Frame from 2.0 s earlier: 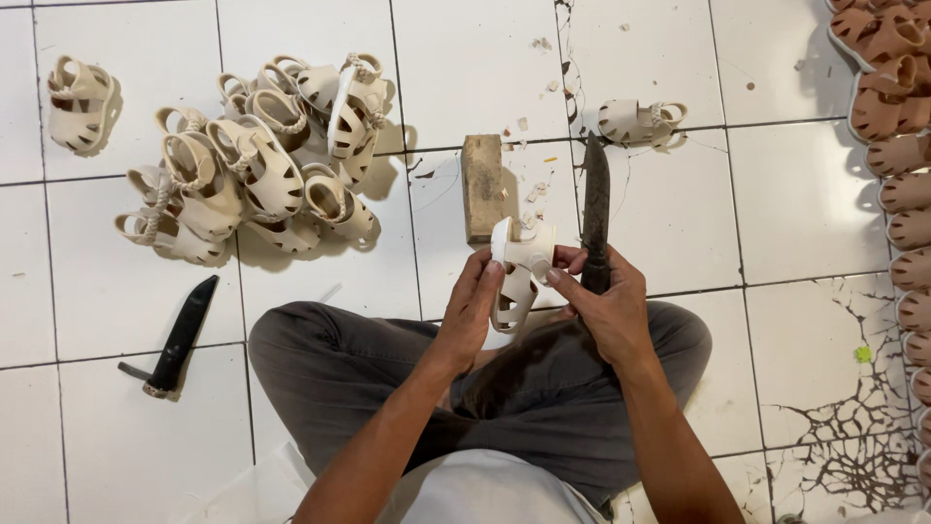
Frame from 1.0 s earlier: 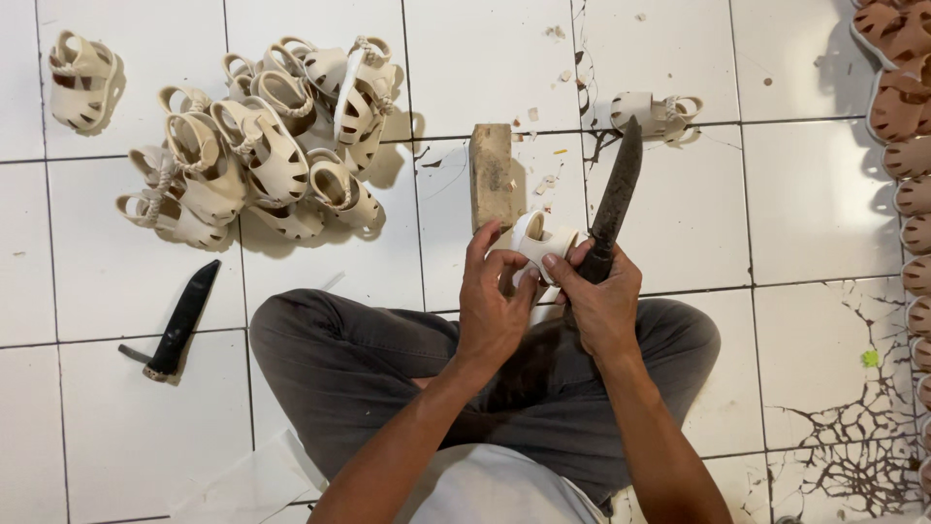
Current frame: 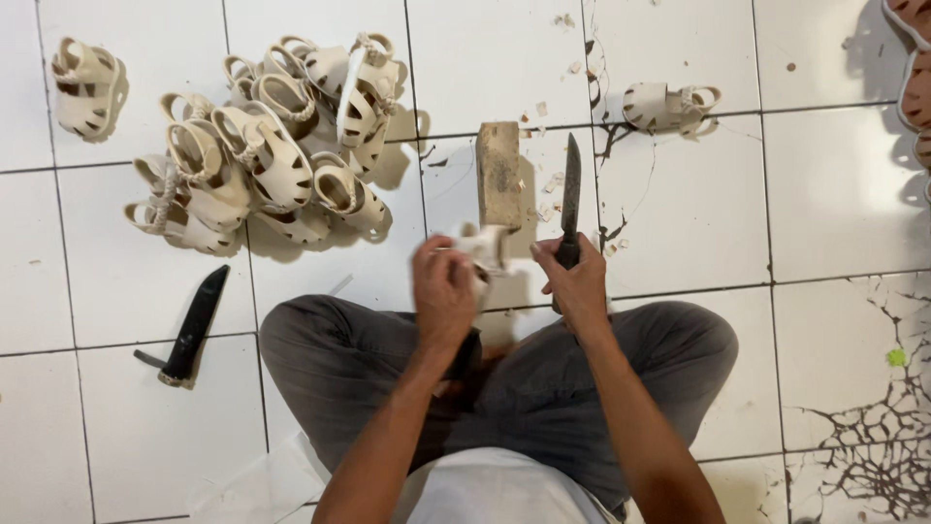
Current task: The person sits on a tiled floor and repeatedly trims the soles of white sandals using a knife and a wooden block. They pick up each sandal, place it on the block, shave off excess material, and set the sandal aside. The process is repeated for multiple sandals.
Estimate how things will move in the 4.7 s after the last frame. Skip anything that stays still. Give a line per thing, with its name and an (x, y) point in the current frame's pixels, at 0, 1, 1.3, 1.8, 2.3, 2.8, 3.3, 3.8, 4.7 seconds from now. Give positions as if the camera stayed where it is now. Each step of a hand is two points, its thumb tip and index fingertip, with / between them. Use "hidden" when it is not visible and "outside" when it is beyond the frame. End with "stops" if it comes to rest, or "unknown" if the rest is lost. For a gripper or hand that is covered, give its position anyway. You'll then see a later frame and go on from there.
dark-handled knife: (569, 221) (542, 193) (542, 229) (540, 250) (541, 249) (544, 250) (543, 246) (544, 246) (540, 238)
white sandal: (480, 259) (495, 235) (490, 238) stops
left hand: (466, 258)/(465, 263) (498, 218)/(492, 220) (496, 215)/(483, 201) (498, 217)/(481, 199) (500, 224)/(476, 189) (500, 228)/(482, 197) stops
right hand: (535, 246)/(544, 248) (508, 217)/(530, 226) (542, 261)/(550, 256) (553, 257)/(557, 268) (551, 263)/(562, 260) (555, 264)/(568, 258) (556, 264)/(569, 254) (556, 262)/(569, 251) (553, 256)/(566, 243)

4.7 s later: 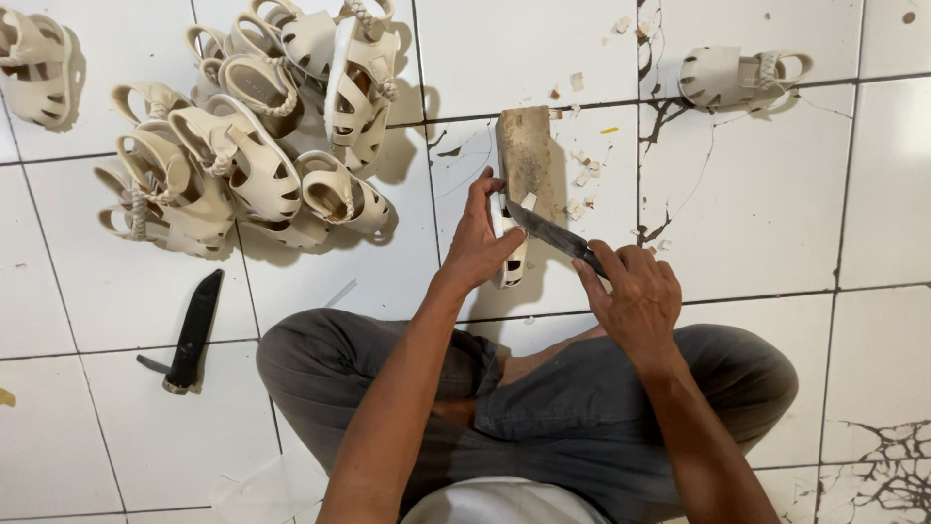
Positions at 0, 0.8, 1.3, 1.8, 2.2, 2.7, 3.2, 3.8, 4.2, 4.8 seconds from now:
right hand: (581, 264)/(597, 249) (585, 269)/(600, 252) (578, 266)/(593, 251) (580, 268)/(594, 253) (573, 262)/(588, 244) (573, 263)/(590, 246) (580, 263)/(596, 246) (587, 266)/(602, 252) (580, 259)/(597, 243) (576, 244)/(587, 235)

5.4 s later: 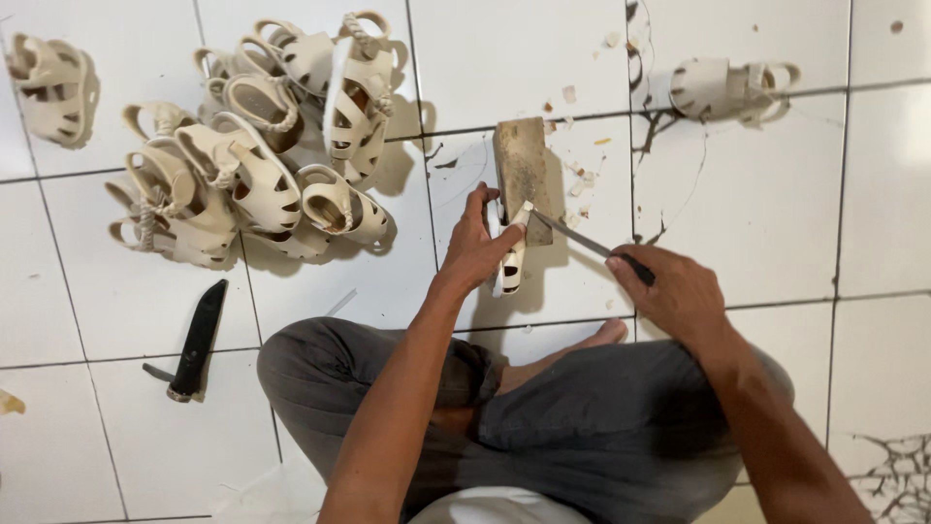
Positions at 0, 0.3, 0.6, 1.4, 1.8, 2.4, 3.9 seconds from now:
dark-handled knife: (594, 246) (587, 252) (570, 232) (603, 260) (606, 246) (691, 189) (672, 237)
white sandal: (508, 249) (506, 246) (507, 248) (462, 265) (433, 284) (278, 103) (273, 128)
white sandal: (730, 90) (730, 90) (730, 90) (730, 90) (730, 90) (730, 90) (517, 305)
left hand: (519, 231)/(489, 192) (520, 230)/(488, 188) (522, 229)/(492, 189) (459, 260)/(450, 224) (425, 270)/(431, 227) (347, 150)/(300, 83) (511, 368)/(503, 277)
right hand: (604, 259)/(613, 252) (602, 266)/(612, 257) (588, 248)/(598, 241) (612, 271)/(611, 265) (614, 261)/(619, 256) (668, 210)/(678, 221) (603, 295)/(625, 304)

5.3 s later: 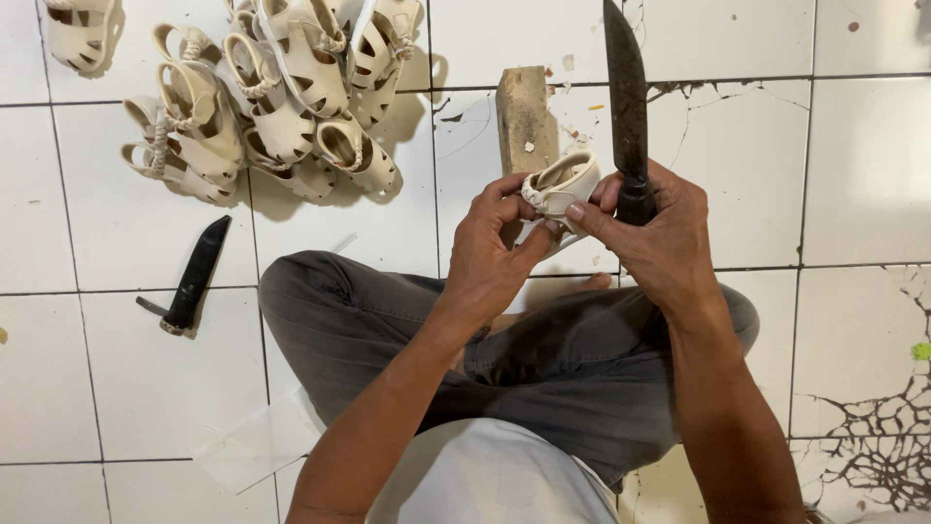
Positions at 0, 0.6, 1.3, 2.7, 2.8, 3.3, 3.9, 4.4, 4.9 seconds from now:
dark-handled knife: (630, 138) (589, 227) (580, 193) (560, 211) (560, 210) (569, 212) (571, 212) (563, 201) (567, 205)
white sandal: (553, 196) (531, 217) (538, 213) (524, 214) (524, 213) (526, 215) (527, 214) (525, 208) (523, 207)
left hand: (553, 226)/(545, 222) (536, 230)/(524, 219) (527, 189)/(522, 189) (525, 193)/(505, 194) (526, 195)/(507, 192) (521, 197)/(512, 193) (521, 202)/(507, 202) (520, 191)/(506, 190) (521, 188)/(505, 190)
right hand: (573, 209)/(601, 209) (548, 248)/(577, 223) (542, 214)/(566, 218) (572, 222)/(581, 222) (572, 222)/(582, 218) (582, 229)/(596, 222) (586, 230)/(601, 219) (580, 221)/(595, 210) (581, 223)/(597, 213)

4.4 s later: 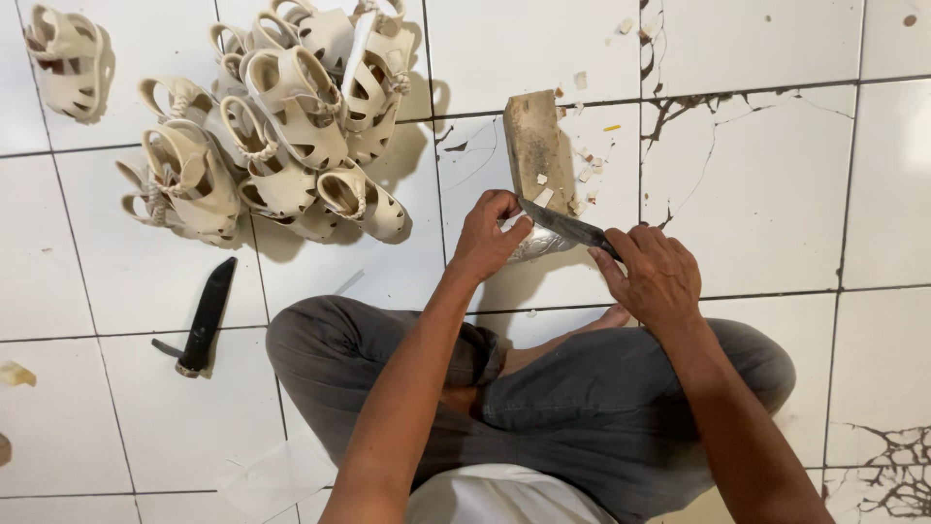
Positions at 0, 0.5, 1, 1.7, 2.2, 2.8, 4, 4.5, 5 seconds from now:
dark-handled knife: (577, 231) (581, 234) (574, 228) (569, 225) (571, 224) (566, 216) (575, 223) (566, 218) (561, 211)
right hand: (596, 253)/(612, 241) (597, 255)/(614, 243) (588, 252)/(605, 240) (586, 246)/(601, 235) (586, 244)/(603, 231) (582, 234)/(596, 224) (584, 242)/(602, 230) (581, 240)/(597, 226) (579, 236)/(596, 220)

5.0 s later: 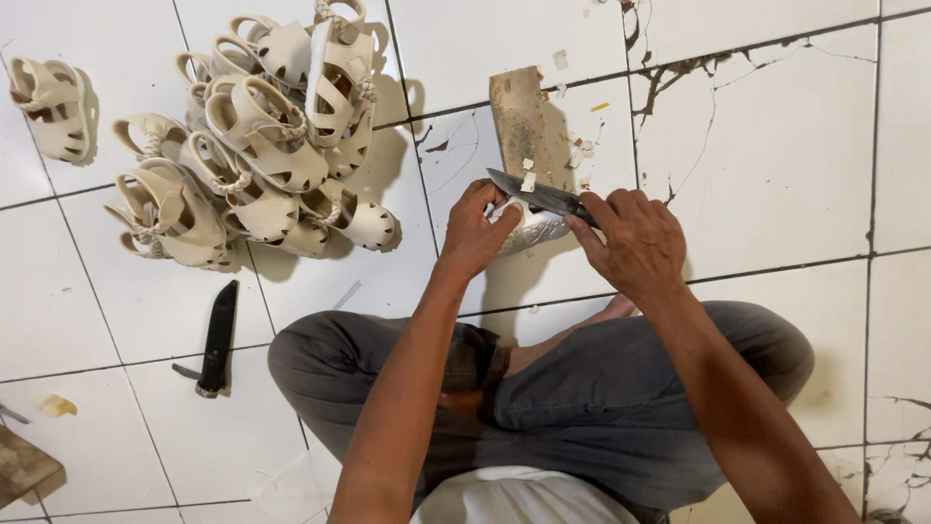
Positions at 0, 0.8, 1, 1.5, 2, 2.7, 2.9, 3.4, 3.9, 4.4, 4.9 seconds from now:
dark-handled knife: (553, 199) (563, 194) (561, 195) (602, 205) (648, 227) (561, 242) (560, 241) (552, 275) (518, 277) (549, 346) (514, 375)
white sandal: (528, 227) (534, 225) (533, 229) (537, 221) (528, 250) (465, 256) (247, 142) (275, 145) stops
black knife sheath: (218, 339) (218, 339) (218, 339) (218, 339) (218, 339) (218, 339) (218, 339) (209, 327) (176, 311) (331, 258) (329, 260)
left hand: (518, 209)/(501, 214) (526, 196)/(507, 192) (525, 197)/(511, 205) (532, 185)/(510, 211) (517, 254)/(503, 262) (489, 300)/(432, 228) (319, 184)/(178, 151) (228, 315)/(158, 311) (208, 314)/(205, 294) (285, 236)/(336, 206) (292, 242)/(338, 229)
right hand: (574, 223)/(590, 204) (579, 208)/(589, 207) (581, 211)/(595, 201) (610, 219)/(621, 213) (613, 255)/(614, 247) (539, 261)/(532, 243) (541, 267)/(547, 246) (547, 294)/(538, 286) (514, 310)/(504, 300) (577, 370)/(543, 349) (545, 417)/(547, 376)

